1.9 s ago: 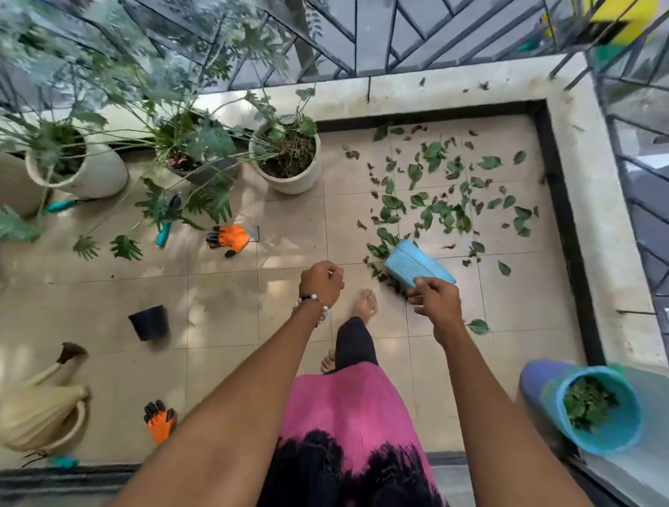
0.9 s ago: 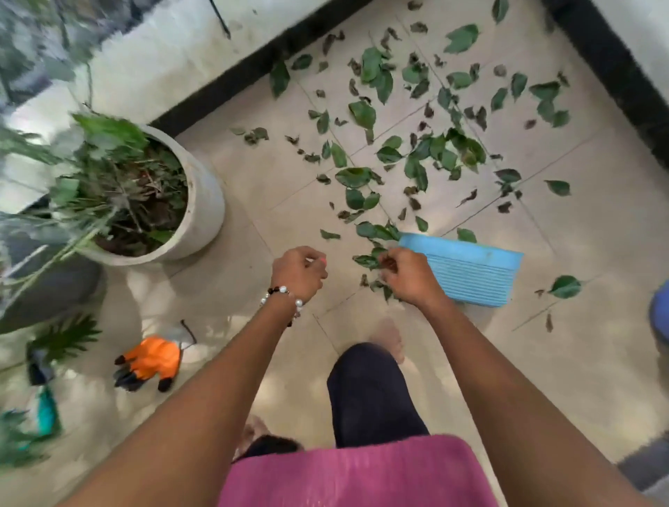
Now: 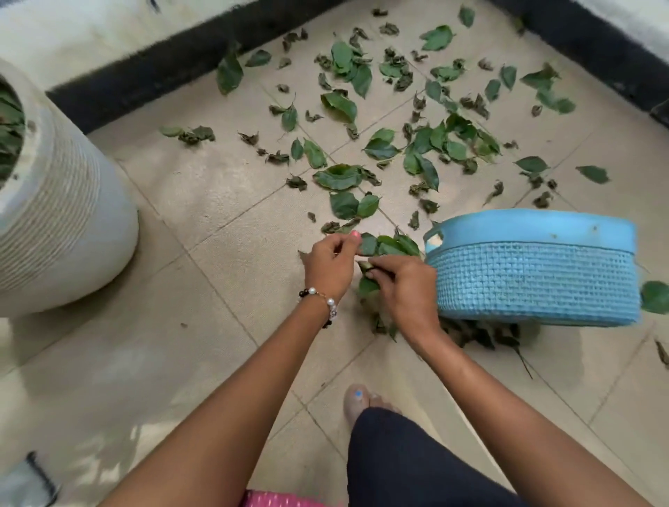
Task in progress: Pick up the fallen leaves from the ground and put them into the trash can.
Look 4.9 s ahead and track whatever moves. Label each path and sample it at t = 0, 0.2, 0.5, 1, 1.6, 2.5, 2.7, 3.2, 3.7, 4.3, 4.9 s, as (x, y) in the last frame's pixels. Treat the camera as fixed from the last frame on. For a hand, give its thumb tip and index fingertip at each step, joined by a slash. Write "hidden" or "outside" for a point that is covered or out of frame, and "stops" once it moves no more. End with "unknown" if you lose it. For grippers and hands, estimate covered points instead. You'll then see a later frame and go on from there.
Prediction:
bunch of green and dried leaves: (369, 284) (368, 288) (372, 296) (397, 317) (376, 312) (375, 300) (363, 302) (343, 296) (309, 304) (314, 302) (309, 290)
left hand: (354, 231)/(360, 246) (367, 233)/(392, 259) (364, 273)/(377, 281) (404, 292)/(416, 297) (380, 278)/(393, 281) (378, 264)/(386, 284) (365, 265)/(376, 285) (342, 259)/(349, 280) (308, 263)/(317, 283) (311, 263)/(321, 281) (305, 249)/(316, 271)
right hand: (370, 267)/(367, 254) (371, 275)/(361, 267) (390, 338)/(365, 304) (458, 338)/(477, 326) (411, 355)/(407, 329) (423, 311)/(408, 287) (419, 384)/(424, 347) (389, 349)/(383, 336) (349, 340)/(349, 333) (335, 279)/(337, 272) (344, 282)/(350, 261)

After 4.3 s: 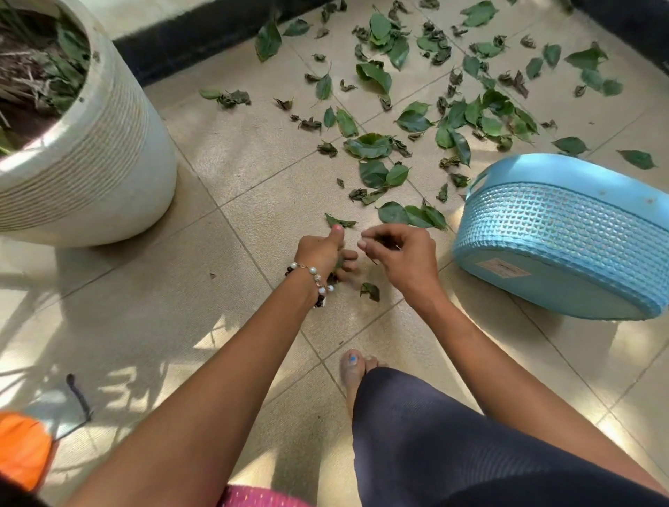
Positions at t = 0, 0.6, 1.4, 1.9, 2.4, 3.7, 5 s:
bunch of green and dried leaves: (337, 267) (334, 252) (310, 245) (344, 242) (330, 227) (307, 219) (322, 228)
left hand: (338, 225)/(346, 245) (333, 211)/(343, 233) (308, 211)/(316, 227) (344, 202)/(349, 218) (339, 203)/(333, 211) (302, 175)/(313, 196) (309, 197)/(328, 205)
right hand: (361, 240)/(364, 232) (371, 243)/(377, 224) (348, 238)/(345, 239) (370, 207)/(360, 195) (374, 219)/(376, 221) (351, 210)/(359, 169) (335, 233)/(304, 223)

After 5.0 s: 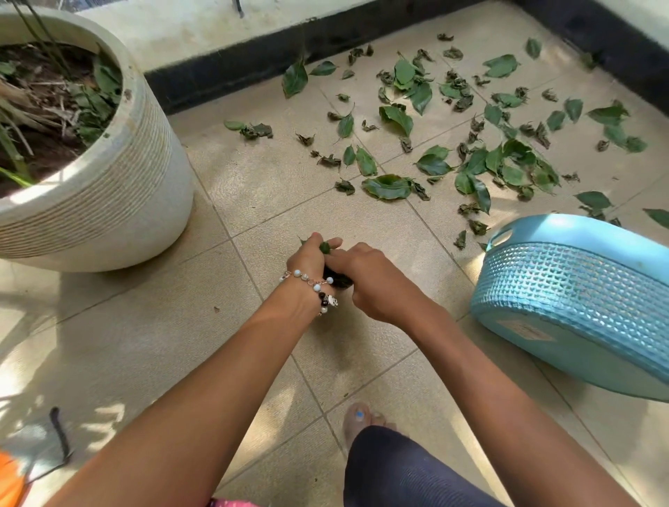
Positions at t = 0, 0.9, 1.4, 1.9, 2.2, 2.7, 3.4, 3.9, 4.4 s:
bunch of green and dried leaves: (334, 270) (301, 218) (299, 238) (303, 266) (311, 258) (315, 257) (327, 274) (283, 239) (272, 214)
left hand: (324, 236)/(342, 246) (297, 192)/(306, 201) (297, 210)/(307, 221) (305, 236)/(313, 249) (312, 230)/(318, 240) (305, 239)/(309, 249) (322, 227)/(332, 248) (272, 217)/(275, 228) (265, 199)/(266, 204)
right hand: (348, 278)/(317, 265) (325, 199)/(342, 174) (362, 218)/(352, 205) (361, 258)/(355, 257) (317, 244)/(317, 237) (309, 264)/(303, 233) (333, 263)/(327, 262) (326, 193)/(323, 179) (348, 155)/(354, 141)

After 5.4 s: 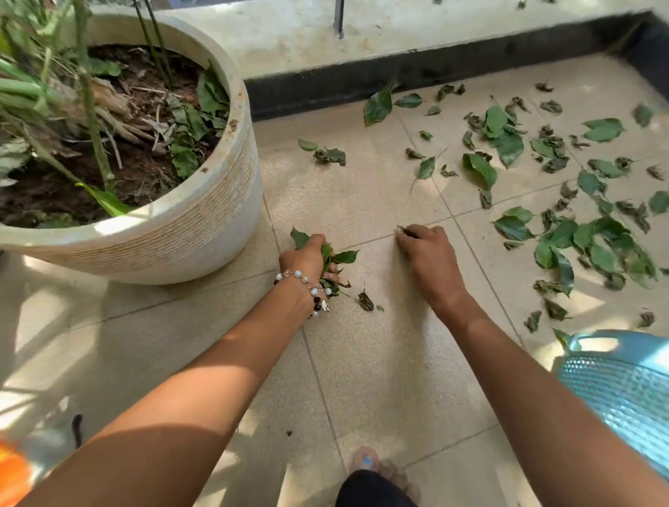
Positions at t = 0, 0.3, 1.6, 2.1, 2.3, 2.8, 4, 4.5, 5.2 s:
bunch of green and dried leaves: (328, 267) (322, 280) (341, 245) (310, 231) (309, 234) (329, 245) outside hidden hidden
left hand: (327, 241)/(324, 251) (318, 254)/(316, 266) (331, 214)/(340, 229) (297, 189)/(286, 204) (298, 194)/(290, 209) (313, 216)/(312, 230) unknown
right hand: (406, 241)/(399, 232) (369, 285)/(364, 265) (363, 189)/(351, 183) (310, 165)/(293, 148) (337, 179)/(326, 169) (368, 218)/(368, 198) unknown

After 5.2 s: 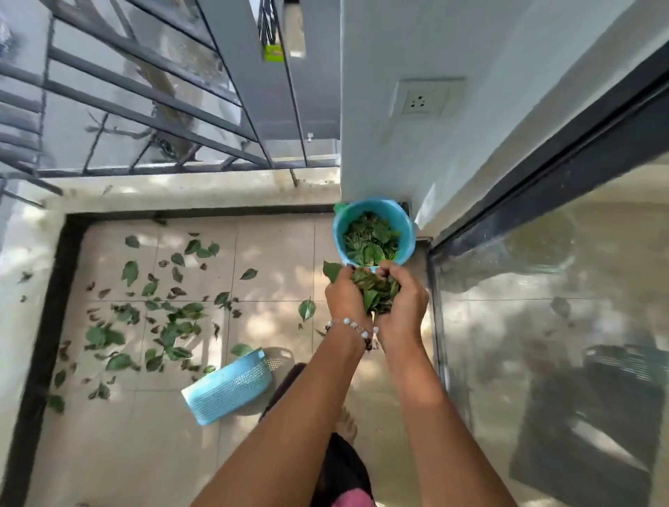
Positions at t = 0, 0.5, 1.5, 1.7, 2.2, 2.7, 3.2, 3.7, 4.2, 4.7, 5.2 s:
bunch of green and dried leaves: (374, 289) (377, 243) (369, 241) (369, 241) (369, 241) (369, 241) (369, 241) (369, 241) hidden hidden hidden
left hand: (359, 269)/(367, 272) (367, 225)/(370, 231) (304, 287)/(308, 292) (246, 342)/(254, 344) outside outside outside outside (50, 416)/(53, 413) (53, 399)/(50, 398) (45, 397)/(49, 398)
right hand: (382, 271)/(380, 265) (385, 226)/(382, 226) (365, 268)/(350, 276) (321, 306)/(309, 318) (85, 460)/(83, 468) outside outside outside (60, 380)/(65, 377) (73, 376)/(67, 377) (66, 352)/(63, 348)

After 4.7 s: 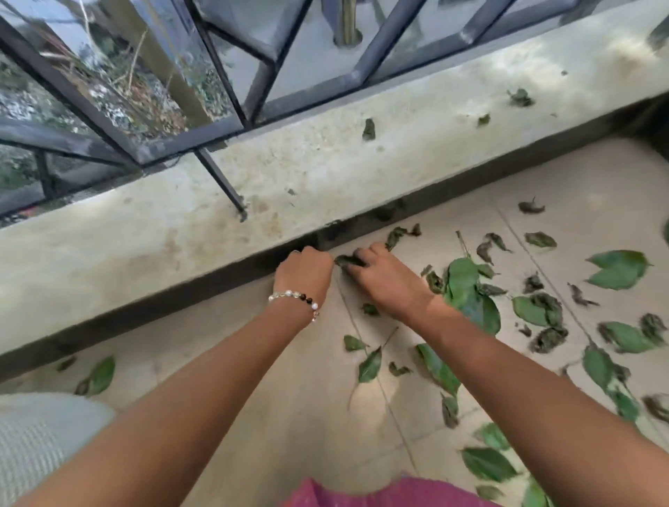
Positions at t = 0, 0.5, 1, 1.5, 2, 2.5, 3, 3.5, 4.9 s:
small bunch of green and dried leaves: (320, 274) (334, 273) (348, 271) (365, 301) (339, 283) (346, 299) (378, 314) (361, 316) (385, 325)
left hand: (316, 271)/(312, 263) (318, 260)/(317, 264) (352, 269)/(350, 254) (353, 246)/(365, 265) (331, 240)/(349, 270) (347, 247)/(347, 284) (363, 242)/(381, 276) (377, 258)/(376, 285) (408, 283)/(405, 306)
right hand: (365, 279)/(356, 268) (407, 245)/(407, 233) (387, 252)/(385, 242) (374, 293)/(346, 291) (356, 319)/(358, 284) (375, 357)/(365, 348) (392, 310)/(375, 306) (396, 350)/(390, 335) (435, 374)/(436, 325)

